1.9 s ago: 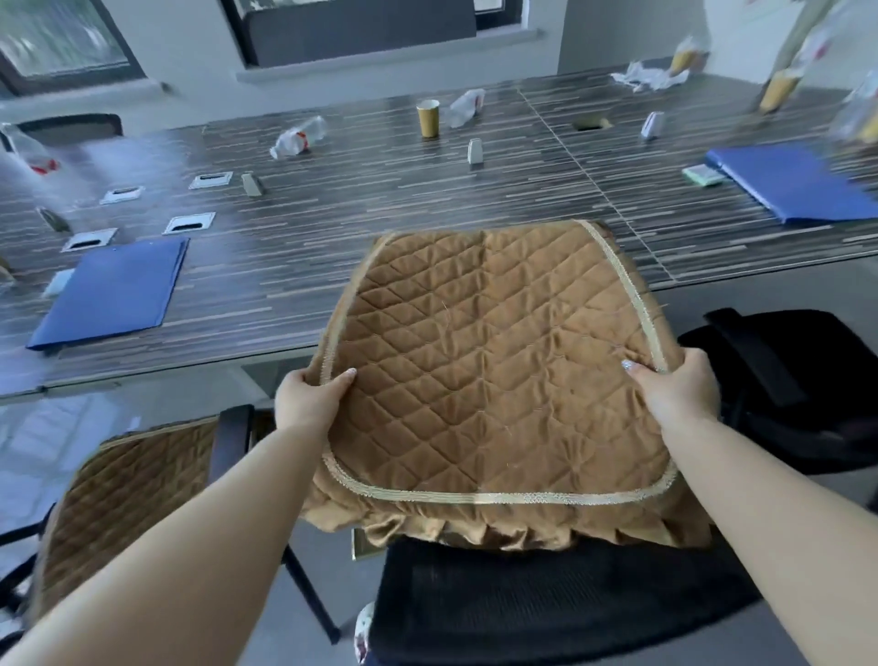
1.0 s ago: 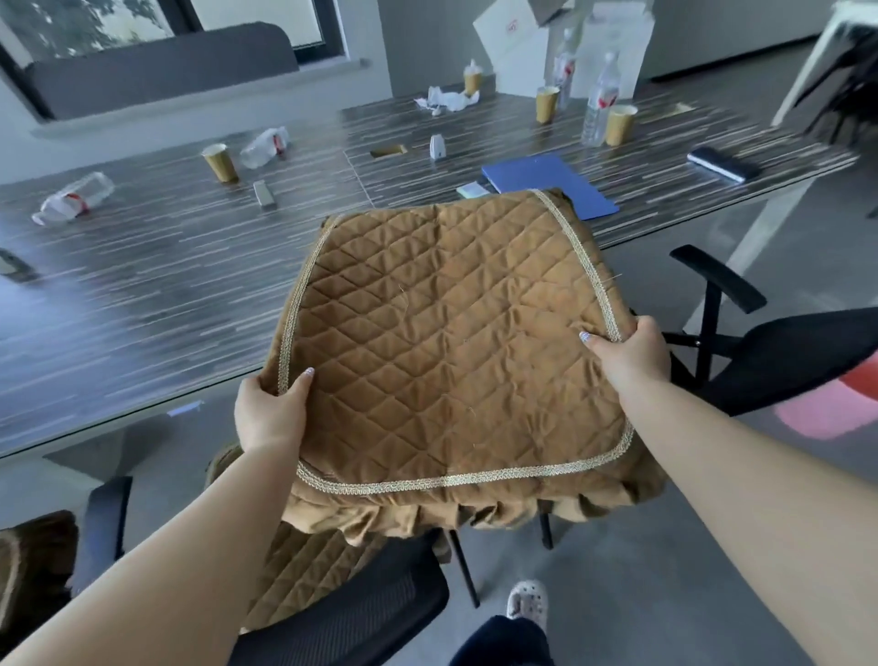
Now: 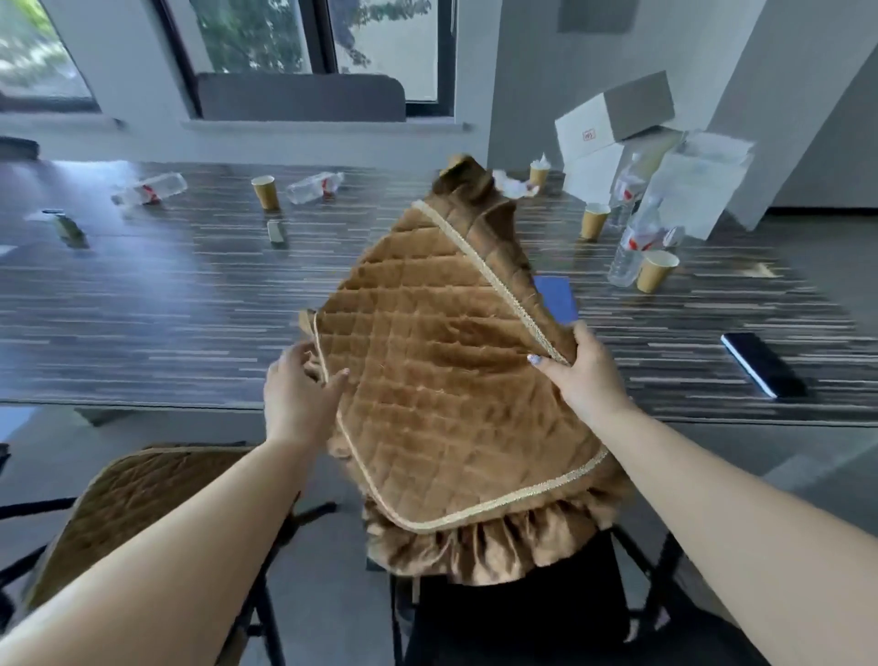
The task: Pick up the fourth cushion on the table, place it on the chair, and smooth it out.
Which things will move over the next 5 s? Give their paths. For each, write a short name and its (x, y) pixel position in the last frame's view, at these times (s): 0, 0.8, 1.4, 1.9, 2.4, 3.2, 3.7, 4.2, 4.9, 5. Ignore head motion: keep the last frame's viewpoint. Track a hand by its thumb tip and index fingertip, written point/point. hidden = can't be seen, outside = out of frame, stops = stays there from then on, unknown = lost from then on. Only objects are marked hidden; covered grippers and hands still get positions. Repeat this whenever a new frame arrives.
brown quilted seat cushion: (453, 378) (492, 388) (504, 524) (541, 618) (540, 556) (524, 560) stops
left hand: (346, 370)/(309, 345) (503, 274)/(480, 293) (402, 451)/(393, 476) (420, 574)/(405, 604) (442, 496)/(424, 511) (450, 546)/(428, 547) (503, 519)/(489, 474) (500, 543)/(487, 498) (502, 576)/(492, 525) (502, 574)/(492, 523)
right hand: (530, 352)/(548, 337) (637, 384)/(696, 344) (658, 481)/(670, 485) (678, 571)/(698, 574) (653, 511)/(687, 493) (609, 531)/(629, 504) (554, 516)/(557, 477) (552, 542)/(550, 498) (559, 586)/(556, 533) (557, 585)/(553, 531)

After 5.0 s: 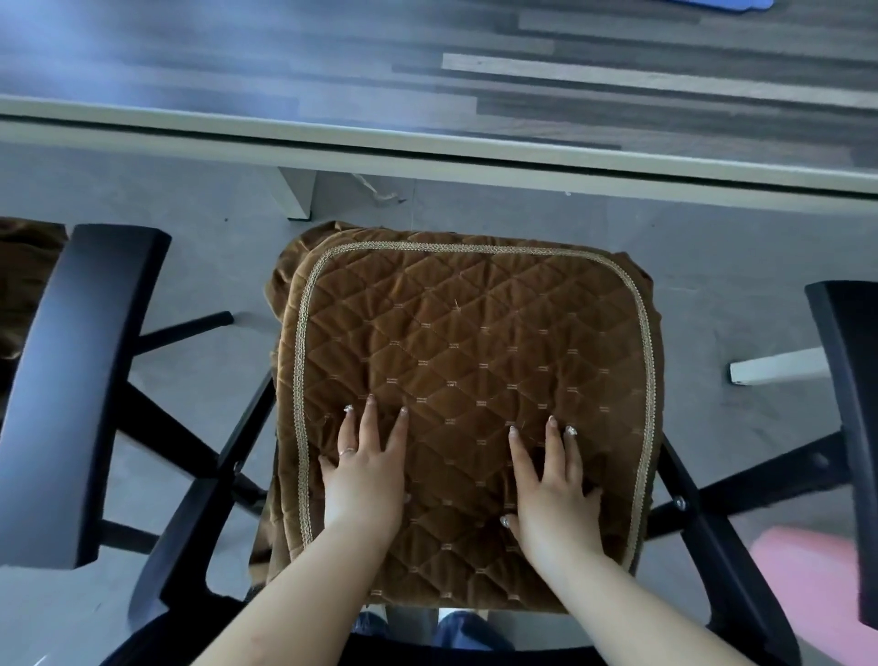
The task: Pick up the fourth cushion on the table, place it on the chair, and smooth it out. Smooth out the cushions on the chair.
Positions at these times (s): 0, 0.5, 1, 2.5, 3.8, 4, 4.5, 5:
brown quilted seat cushion: (468, 417) (475, 365) (475, 365) (475, 365) (475, 365) (475, 365) (475, 365) hidden
left hand: (405, 484)/(401, 399) (353, 467)/(332, 432) unknown
right hand: (499, 507)/(513, 421) (482, 459)/(498, 411) unknown

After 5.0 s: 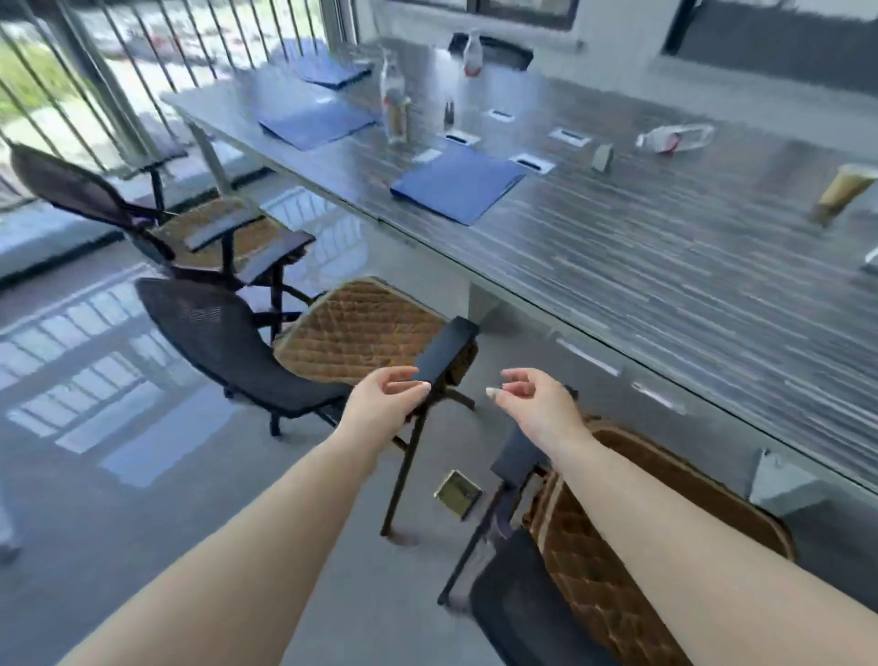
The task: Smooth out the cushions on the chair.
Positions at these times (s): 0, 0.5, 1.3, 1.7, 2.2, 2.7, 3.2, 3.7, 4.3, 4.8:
left hand: (431, 385)/(423, 375) (173, 311)/(174, 302) (285, 236)/(288, 238) (329, 269)/(331, 271) (330, 321)/(328, 297) (330, 322)/(331, 296) (336, 311)/(336, 296) (257, 219)/(260, 220) (17, 114)/(25, 117) (48, 113)/(53, 114)
right hand: (487, 386)/(500, 374) (268, 324)/(295, 314) (347, 260)/(366, 265) (373, 304)/(390, 310) (392, 358)/(427, 355) (396, 371)/(433, 365) (380, 340)/(403, 340) (280, 229)/(291, 229) (72, 139)/(83, 139) (109, 137)/(118, 137)

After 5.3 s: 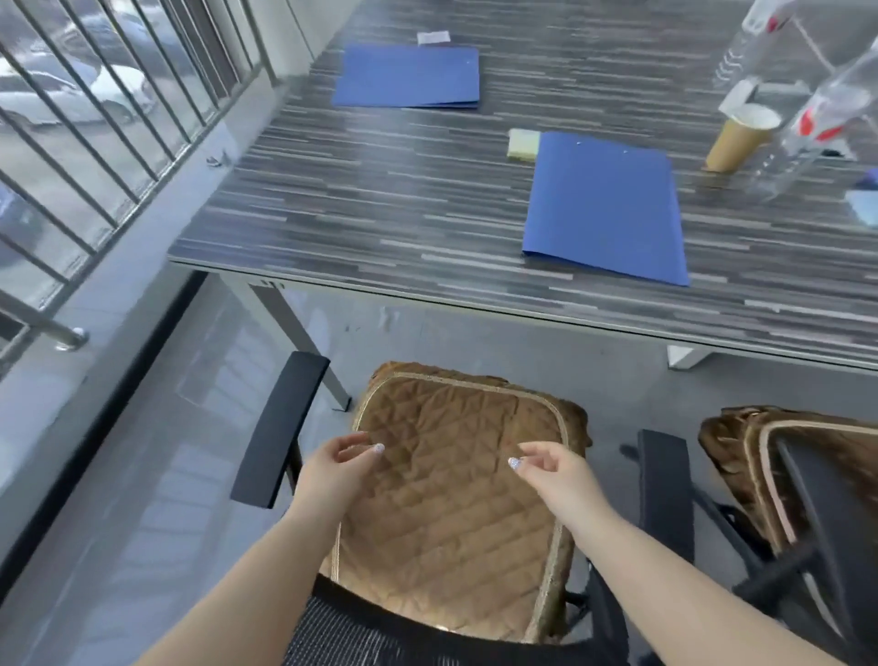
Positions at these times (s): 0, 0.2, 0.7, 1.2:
left hand: (383, 445)/(374, 437) (393, 450)/(384, 441) (386, 476)/(357, 433) (396, 473)/(365, 432)
right hand: (509, 459)/(513, 445) (514, 484)/(525, 469) (519, 520)/(572, 486) (534, 506)/(584, 476)

